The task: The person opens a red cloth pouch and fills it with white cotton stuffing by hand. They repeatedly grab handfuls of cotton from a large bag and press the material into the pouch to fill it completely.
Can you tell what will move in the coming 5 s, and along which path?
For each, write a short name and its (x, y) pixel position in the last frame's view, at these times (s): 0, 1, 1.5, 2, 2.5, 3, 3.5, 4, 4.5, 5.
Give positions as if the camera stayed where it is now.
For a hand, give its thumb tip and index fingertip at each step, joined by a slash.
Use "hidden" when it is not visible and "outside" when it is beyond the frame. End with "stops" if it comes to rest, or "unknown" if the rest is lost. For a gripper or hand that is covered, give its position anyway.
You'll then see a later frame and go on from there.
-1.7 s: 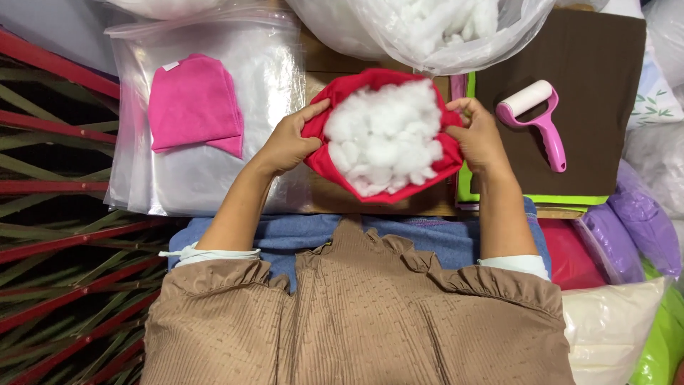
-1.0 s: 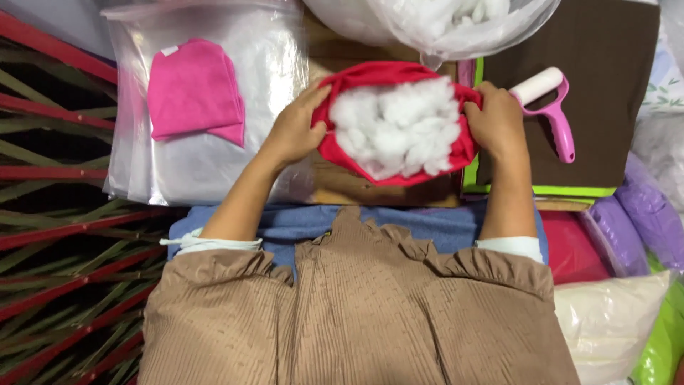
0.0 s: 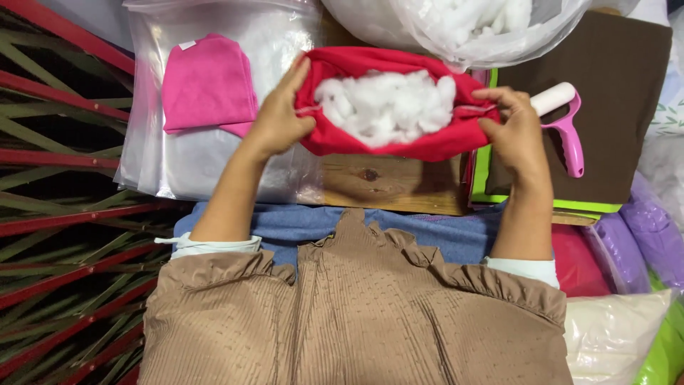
red cloth pouch: (392, 104) (396, 132) (383, 131) stops
handful of white cotton: hidden hidden hidden hidden hidden hidden hidden outside (389, 129) (389, 124)
left hand: (307, 120)/(306, 56) (327, 145)/(331, 91) (368, 126)/(363, 90) (373, 149)/(375, 118) (373, 109)/(372, 77) (383, 178)/(384, 117) (442, 58)/(458, 6) outside (352, 142)/(355, 125) (379, 128)/(387, 119)
right hand: (484, 126)/(475, 93) (459, 140)/(465, 108) (387, 121)/(397, 91) (384, 148)/(387, 120) (399, 104)/(402, 81) (385, 150)/(391, 114) (478, 53)/(490, 20) outside (423, 145)/(421, 129) (403, 130)/(399, 108)

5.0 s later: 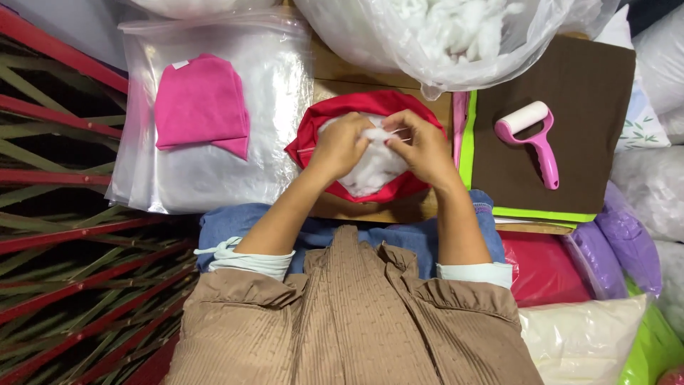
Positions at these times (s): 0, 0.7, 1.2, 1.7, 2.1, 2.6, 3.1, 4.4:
handful of white cotton: hidden hidden hidden hidden hidden (467, 19) (501, 68) (387, 135)
left hand: (367, 140)/(374, 131) (337, 135)/(348, 118) (357, 159)/(357, 121) (371, 166)/(362, 104) (385, 178)/(385, 120) (441, 24)/(448, 24) (465, 54)/(463, 63) (357, 158)/(356, 122)
right hand: (389, 142)/(385, 121) (405, 142)/(400, 125) (372, 154)/(376, 123) (364, 140)/(377, 103) (390, 141)/(390, 111) (482, 30)/(471, 20) (533, 85)/(522, 57) (405, 161)/(397, 150)

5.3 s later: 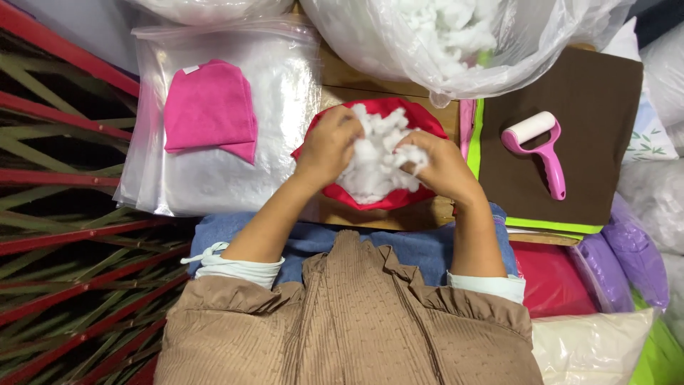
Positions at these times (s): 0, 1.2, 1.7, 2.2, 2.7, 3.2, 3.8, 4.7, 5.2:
left hand: (351, 142)/(358, 137) (364, 162)/(367, 164) (367, 160)/(360, 136) (366, 172)/(365, 148) (393, 168)/(392, 132) (378, 174)/(384, 145) (390, 164)/(395, 148) (353, 150)/(356, 141) (359, 161)/(365, 132)
right hand: (397, 167)/(393, 149) (399, 162)/(373, 129) (398, 165)/(389, 146) (374, 173)/(372, 149) (412, 159)/(408, 149) (407, 155)/(401, 149) (412, 162)/(407, 144) (386, 168)/(384, 149) (378, 176)/(376, 153)

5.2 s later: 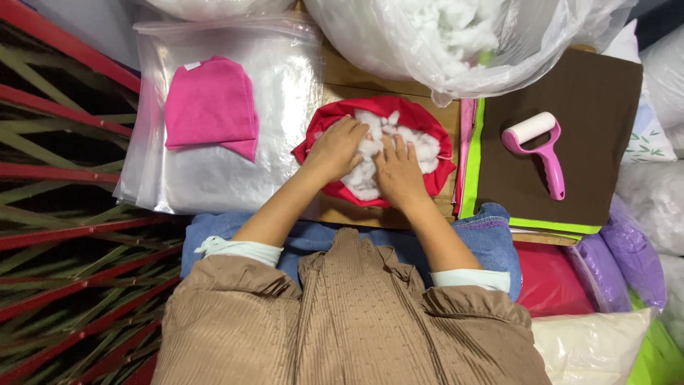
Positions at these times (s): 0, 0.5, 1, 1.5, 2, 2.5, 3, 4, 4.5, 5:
left hand: (360, 160)/(367, 130) (369, 160)/(355, 128) (391, 161)/(389, 124) (386, 156)/(373, 140) (385, 162)/(384, 141) (380, 166)/(380, 126) (382, 179)/(387, 137) (362, 172)/(366, 129) (360, 178)/(375, 132) (320, 138)/(315, 135)
right hand: (379, 175)/(377, 152) (363, 154)/(364, 123) (383, 161)/(389, 127) (405, 158)/(403, 140) (429, 128)/(425, 117) (383, 160)/(387, 126) (409, 173)/(405, 136) (415, 186)/(393, 150) (381, 170)/(379, 132) (440, 130)/(431, 118)

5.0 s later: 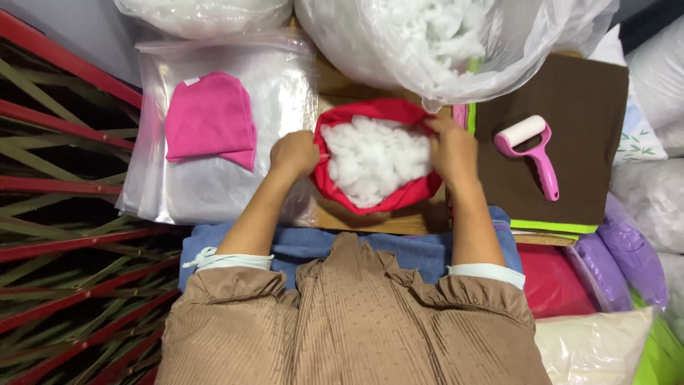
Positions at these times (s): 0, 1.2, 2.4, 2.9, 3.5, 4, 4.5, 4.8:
handful of white cotton: hidden hidden hidden (439, 9) (444, 12) (462, 10) (398, 128) (381, 137)
left hand: (316, 147)/(311, 144) (333, 131)/(330, 123) (376, 159)/(380, 131) (417, 34)/outside (406, 17)/outside (417, 14)/(424, 13) (383, 111)/(385, 105) (361, 142)/(372, 124)
right hand: (432, 136)/(423, 124) (440, 136)/(436, 115) (383, 163)/(385, 134) (424, 47)/outside (466, 27)/(455, 2) (495, 17)/outside (424, 126)/(417, 101) (401, 146)/(394, 128)

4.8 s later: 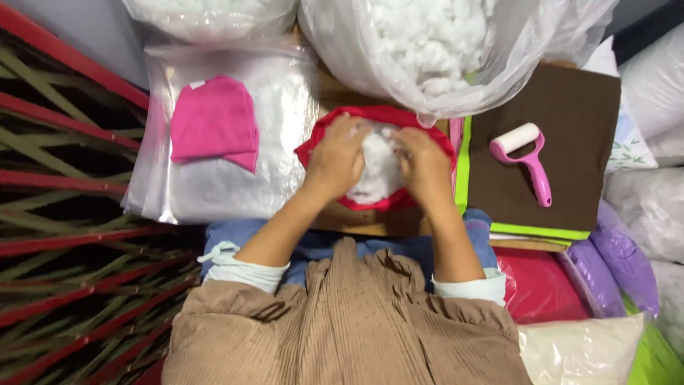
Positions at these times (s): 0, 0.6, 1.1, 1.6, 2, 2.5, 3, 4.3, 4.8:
handful of white cotton: hidden (467, 47) (492, 22) (399, 144) (388, 151) hidden hidden hidden hidden
handful of white cotton: hidden hidden hidden hidden hidden hidden hidden (425, 127) (372, 142)
left hand: (359, 149)/(370, 132) (440, 62)/(445, 54) (466, 19)/(457, 25) (373, 134)/(371, 130) (377, 167)/(381, 142) (360, 176)/(369, 161) (357, 181)/(360, 153) (415, 124)/(406, 121) (354, 159)/(359, 120)
right hand: (398, 154)/(392, 136) (471, 63)/(492, 20) (520, 22)/(522, 8) (427, 144)/(420, 130) (405, 167)/(400, 148) (401, 180)/(384, 167) (379, 172)/(375, 149) (448, 132)/(445, 126) (367, 173)/(380, 128)

